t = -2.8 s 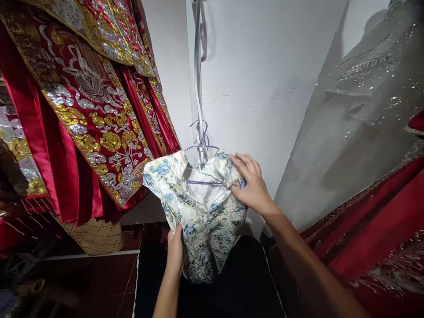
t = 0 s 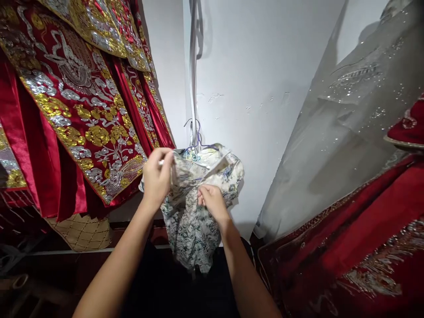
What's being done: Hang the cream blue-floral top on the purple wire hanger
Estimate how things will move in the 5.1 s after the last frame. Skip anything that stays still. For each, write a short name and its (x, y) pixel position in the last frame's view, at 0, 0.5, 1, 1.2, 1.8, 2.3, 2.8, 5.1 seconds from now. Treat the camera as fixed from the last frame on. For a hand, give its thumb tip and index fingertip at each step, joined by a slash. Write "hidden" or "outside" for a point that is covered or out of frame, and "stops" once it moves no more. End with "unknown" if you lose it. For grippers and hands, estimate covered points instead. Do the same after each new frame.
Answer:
cream blue-floral top: (192, 210) (201, 200) (201, 222) (197, 234) (198, 227) (196, 226) (200, 216) (194, 205)
left hand: (170, 153)/(173, 155) (170, 212)/(169, 212) (196, 223)/(202, 232) (195, 225)/(202, 204) (172, 237)/(160, 245) (157, 229)/(152, 238) (157, 185)/(163, 183) (152, 163)/(151, 162)
right hand: (200, 188)/(198, 196) (218, 217)/(219, 232) (210, 212)/(188, 216) (204, 221)/(188, 228) (229, 171)/(225, 164) (221, 179)/(229, 185) (227, 180)/(234, 188) unknown

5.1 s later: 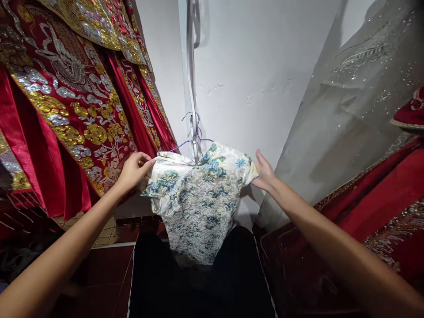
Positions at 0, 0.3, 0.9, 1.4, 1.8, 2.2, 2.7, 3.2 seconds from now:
cream blue-floral top: (199, 199) (206, 188) (209, 188) (200, 251) (166, 269) (183, 230) (200, 202) (187, 205)
purple wire hanger: (197, 146) (203, 130) (223, 116) (165, 201) (174, 206) (181, 184) (197, 152) (180, 158)
left hand: (155, 159)/(153, 159) (161, 149)/(163, 141) (172, 179)/(182, 176) (179, 223)/(183, 216) (183, 214)/(153, 239) (159, 183)/(164, 193) (168, 197)/(171, 195) (170, 212)/(173, 211)

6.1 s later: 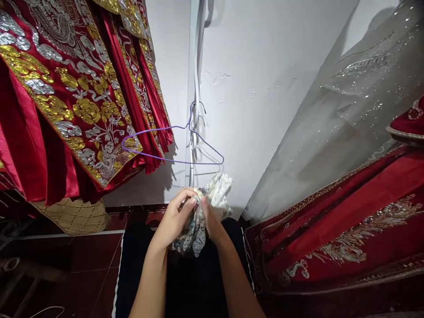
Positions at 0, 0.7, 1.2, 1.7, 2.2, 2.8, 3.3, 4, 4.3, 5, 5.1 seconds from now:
cream blue-floral top: (199, 216) (208, 223) (195, 206) (189, 193) (193, 189) (210, 187) (200, 183) (169, 241) (185, 194) (186, 201) (189, 197)
purple wire hanger: (182, 143) (182, 143) (182, 143) (182, 143) (195, 134) (198, 131) (190, 125) (187, 175) (212, 143) (193, 156) (205, 143)
left hand: (197, 199)/(201, 201) (206, 213)/(210, 220) (175, 218)/(172, 228) (147, 170)/(152, 168) (149, 155)/(157, 148) (161, 138)/(164, 136) (158, 132)/(158, 141) (215, 158)/(217, 156) (151, 162)/(169, 164) (167, 198)/(161, 193) (167, 196)/(163, 190)
right hand: (202, 195)/(189, 198) (215, 200)/(212, 193) (209, 160)/(205, 165) (209, 165)/(217, 170) (230, 157)/(244, 139) (247, 132)/(235, 143) (267, 135)/(234, 144) unknown

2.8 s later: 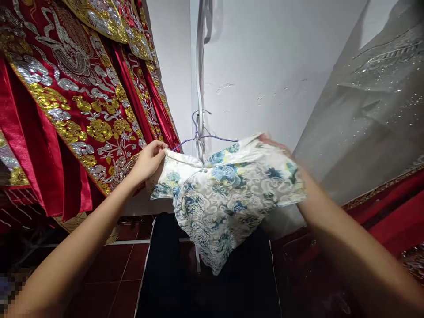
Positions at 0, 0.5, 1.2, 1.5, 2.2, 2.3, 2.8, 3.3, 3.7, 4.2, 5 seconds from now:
cream blue-floral top: (217, 199) (206, 195) (174, 262) (192, 207) (193, 213) (197, 210) (202, 202) (196, 205) (192, 207) (205, 203) (208, 205)
purple wire hanger: (200, 143) (191, 137) (190, 191) (217, 153) (199, 167) (211, 153) (211, 142) (204, 154) stops
left hand: (167, 150)/(169, 147) (163, 144)/(164, 152) (220, 169)/(223, 167) (157, 174)/(174, 175) (174, 210)/(169, 204) (173, 207)/(170, 201) (177, 203)/(174, 197) unknown
right hand: (255, 139)/(242, 151) (277, 142)/(241, 152) unknown

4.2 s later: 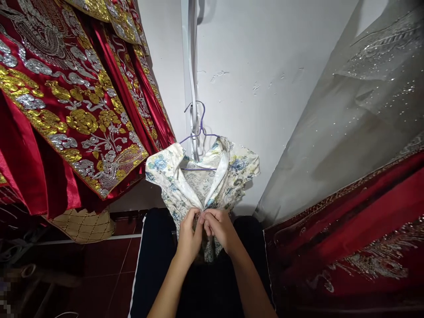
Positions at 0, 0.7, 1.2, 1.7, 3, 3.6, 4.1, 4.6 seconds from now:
cream blue-floral top: (201, 196) (203, 198) (189, 190) (210, 188) (194, 239) (199, 221) (203, 217) (204, 208)
left hand: (204, 217)/(206, 221) (199, 163)/(201, 155) (132, 162)/(138, 168) (147, 168)/(152, 168) (193, 204)/(198, 202) (174, 223)/(174, 227) (176, 214)/(178, 218) (157, 176)/(161, 175)
right hand: (203, 212)/(202, 223) (209, 160)/(205, 168) (195, 197)/(194, 208) (213, 203)/(212, 214) (190, 231)/(182, 212) (209, 170)/(206, 170) (215, 168)/(210, 165) (236, 177)/(240, 180)

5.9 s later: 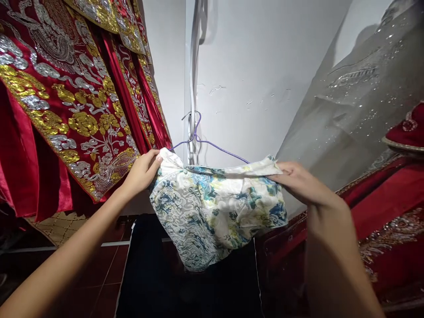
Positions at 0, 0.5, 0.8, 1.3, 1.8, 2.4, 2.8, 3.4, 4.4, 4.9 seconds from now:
cream blue-floral top: (212, 208) (201, 201) (206, 198) (177, 270) (186, 224) (198, 205) (187, 199) (188, 196) (194, 206) (187, 205)
purple wire hanger: (200, 150) (194, 146) (205, 135) (173, 192) (172, 173) (192, 154) (188, 140) stops
left hand: (163, 160)/(165, 152) (149, 164)/(150, 168) (156, 153)/(158, 144) (183, 185)/(191, 189) (152, 163)/(152, 156) (190, 213)/(188, 221) (203, 220)/(210, 224) (206, 219)/(203, 203) (195, 166)/(198, 146) (191, 171)/(186, 143)

